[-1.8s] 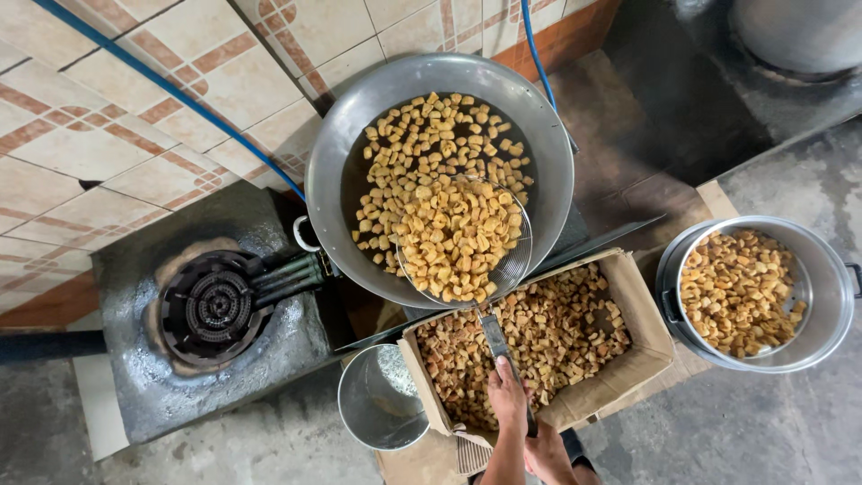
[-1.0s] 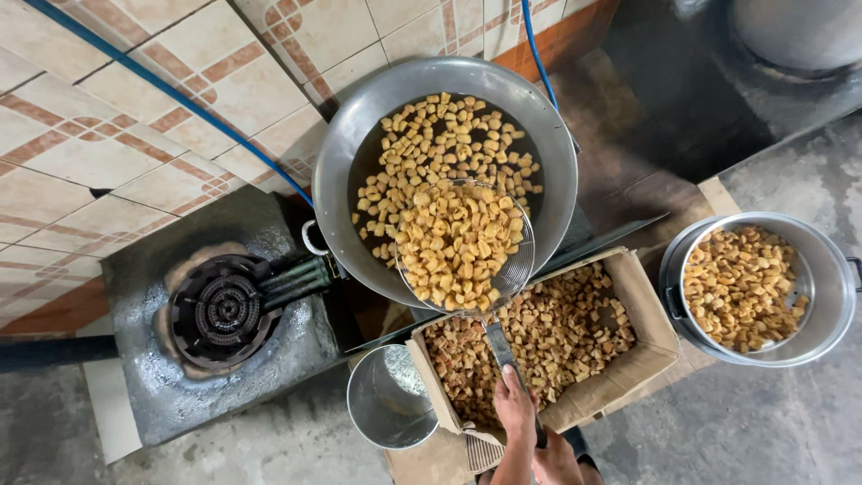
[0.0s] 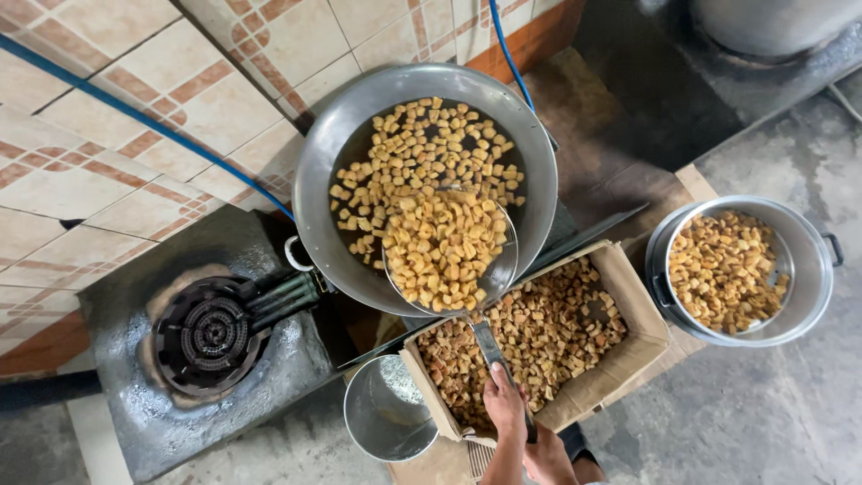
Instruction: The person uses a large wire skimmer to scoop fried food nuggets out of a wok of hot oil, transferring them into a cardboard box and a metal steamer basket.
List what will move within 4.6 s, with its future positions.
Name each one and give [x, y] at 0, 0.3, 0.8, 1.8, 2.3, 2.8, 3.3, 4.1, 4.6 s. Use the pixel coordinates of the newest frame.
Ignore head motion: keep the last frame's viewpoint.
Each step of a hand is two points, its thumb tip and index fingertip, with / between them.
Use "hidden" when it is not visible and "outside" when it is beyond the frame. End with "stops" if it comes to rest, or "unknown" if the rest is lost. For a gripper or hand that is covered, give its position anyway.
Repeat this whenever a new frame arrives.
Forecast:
large wire skimmer: [474, 315] [478, 317] [527, 303] [736, 339] [758, 334] [752, 326] [792, 343] [551, 237] [481, 238]
heap of golden fried nuggets: [443, 247] [449, 247] [522, 221] [797, 275] [794, 266] hidden hidden hidden hidden
left hand: [495, 367]/[511, 380] [496, 365]/[513, 383] [534, 363]/[544, 382] [728, 378]/[720, 405] [730, 357]/[735, 383] [728, 354]/[737, 375] [749, 369]/[757, 400] [574, 304]/[579, 324] [517, 294]/[527, 302]
right hand: [514, 437]/[521, 433] [512, 437]/[518, 432] [520, 433]/[526, 428] [657, 428]/[651, 436] [708, 409]/[716, 412] [712, 404]/[729, 401] [726, 422]/[737, 421] [582, 386]/[576, 371] [543, 358]/[544, 356]

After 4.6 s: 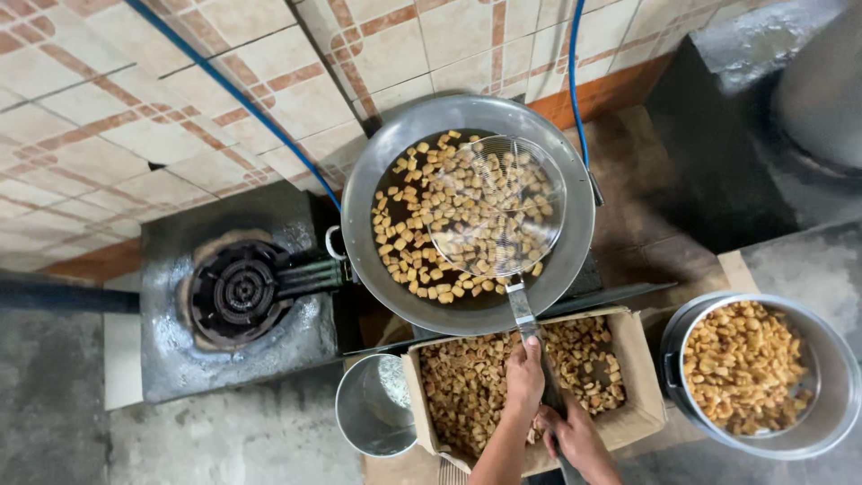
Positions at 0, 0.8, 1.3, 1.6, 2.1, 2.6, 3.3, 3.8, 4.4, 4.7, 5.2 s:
large wire skimmer: [513, 279] [513, 212] [559, 208] [603, 224] [509, 311] [478, 276] [503, 320] [510, 334] [516, 335] [514, 329] [518, 337]
heap of golden fried nuggets: hidden hidden hidden hidden [458, 271] [437, 222] [471, 257] [480, 268] [490, 260] [493, 265] [496, 265]
left hand: [533, 340]/[540, 350] [502, 320]/[493, 307] [489, 337]/[484, 329] [499, 332]/[492, 319] [492, 349]/[484, 338] [477, 349]/[474, 340] [549, 400]/[547, 400] [552, 409]/[549, 406] [553, 410]/[553, 405] [554, 413]/[549, 402] [560, 412]/[552, 398]
right hand: [541, 407]/[543, 404] [591, 273]/[598, 268] [652, 277]/[661, 274] [664, 304]/[674, 305] [566, 391]/[574, 401] [531, 363]/[536, 372] [550, 433]/[548, 423] [551, 443]/[558, 454] [556, 445]/[563, 454] [556, 444]/[559, 449] [551, 456]/[553, 450]

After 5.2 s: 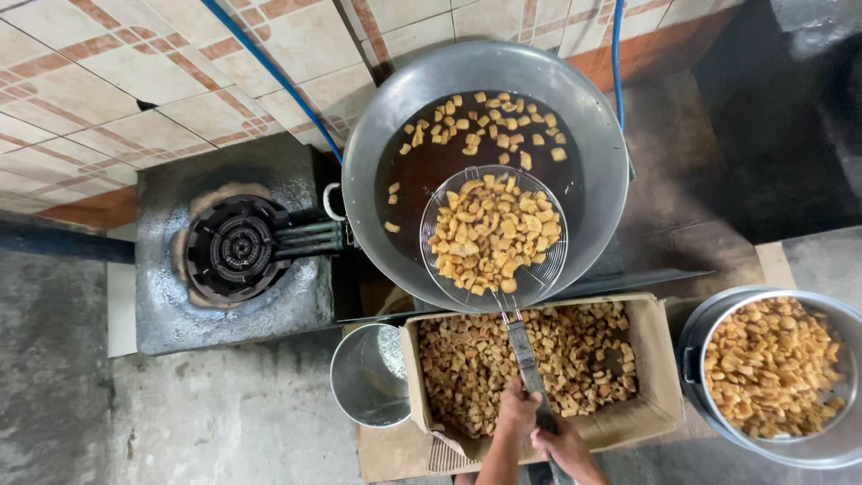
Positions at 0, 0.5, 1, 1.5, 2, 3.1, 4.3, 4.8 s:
large wire skimmer: [509, 309] [512, 310] [509, 313] [507, 313] [506, 316] [502, 315] [499, 318] [495, 323]
left hand: [543, 389]/[537, 373] [549, 393]/[544, 373] [544, 398]/[540, 382] [533, 404]/[530, 389] [527, 405]/[519, 382] [523, 407]/[519, 392] [519, 402]/[515, 386] [512, 407]/[508, 391]
right hand: [530, 431]/[532, 425] [541, 433]/[547, 429] [536, 434]/[543, 430] [522, 441]/[525, 437] [513, 442]/[518, 436] [511, 442]/[517, 440] [509, 442]/[517, 443] [500, 448]/[508, 450]

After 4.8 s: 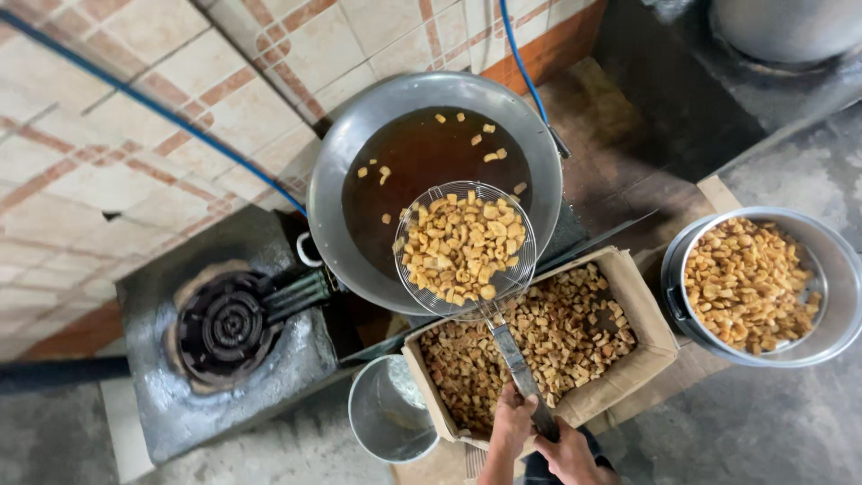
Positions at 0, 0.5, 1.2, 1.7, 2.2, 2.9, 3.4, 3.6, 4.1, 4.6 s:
large wire skimmer: [494, 319] [513, 315] [753, 360] [824, 386] [811, 373] [809, 356] [627, 250] [573, 233] [537, 154] [426, 168]
heap of golden fried nuggets: [462, 245] [495, 234] [826, 292] outside [859, 310] hidden hidden hidden hidden hidden
small bunch of golden fried nuggets: [438, 147] [438, 147] [438, 147] [438, 147] [438, 147] [438, 147] [438, 147] [438, 147] [438, 147] [320, 150]
left hand: [535, 394]/[527, 380] [544, 402]/[539, 384] [704, 440]/[707, 434] [780, 448]/[775, 439] [770, 423]/[776, 424] [802, 430]/[795, 417] [630, 342]/[626, 338] [592, 318]/[586, 315] [558, 295]/[551, 283] [483, 298]/[474, 289]
right hand: [537, 437]/[545, 437] [542, 440]/[542, 433] [685, 460]/[673, 463] [737, 451]/[734, 462] [751, 429]/[770, 432] [731, 445]/[738, 438] [609, 377]/[615, 359] [583, 356]/[581, 347] [571, 236]/[582, 225] [496, 207]/[502, 201]

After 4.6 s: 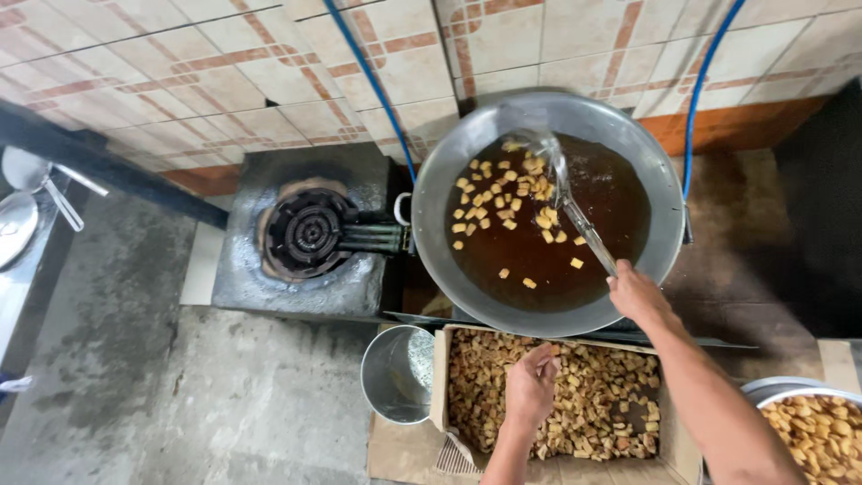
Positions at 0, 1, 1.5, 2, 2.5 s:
large wire skimmer: [564, 202] [584, 319] [496, 263] [514, 263] [525, 315]
small bunch of golden fried nuggets: [509, 193] [509, 241] [485, 219] [502, 193] [513, 239]
left hand: [553, 360]/[548, 344] [528, 374]/[526, 358] [506, 365]/[502, 350] [514, 361]/[507, 352] [548, 397]/[545, 392]
right hand: [611, 276]/[620, 273] [604, 411]/[609, 410] [512, 339]/[512, 347] [526, 359]/[526, 367] [542, 430]/[542, 440]

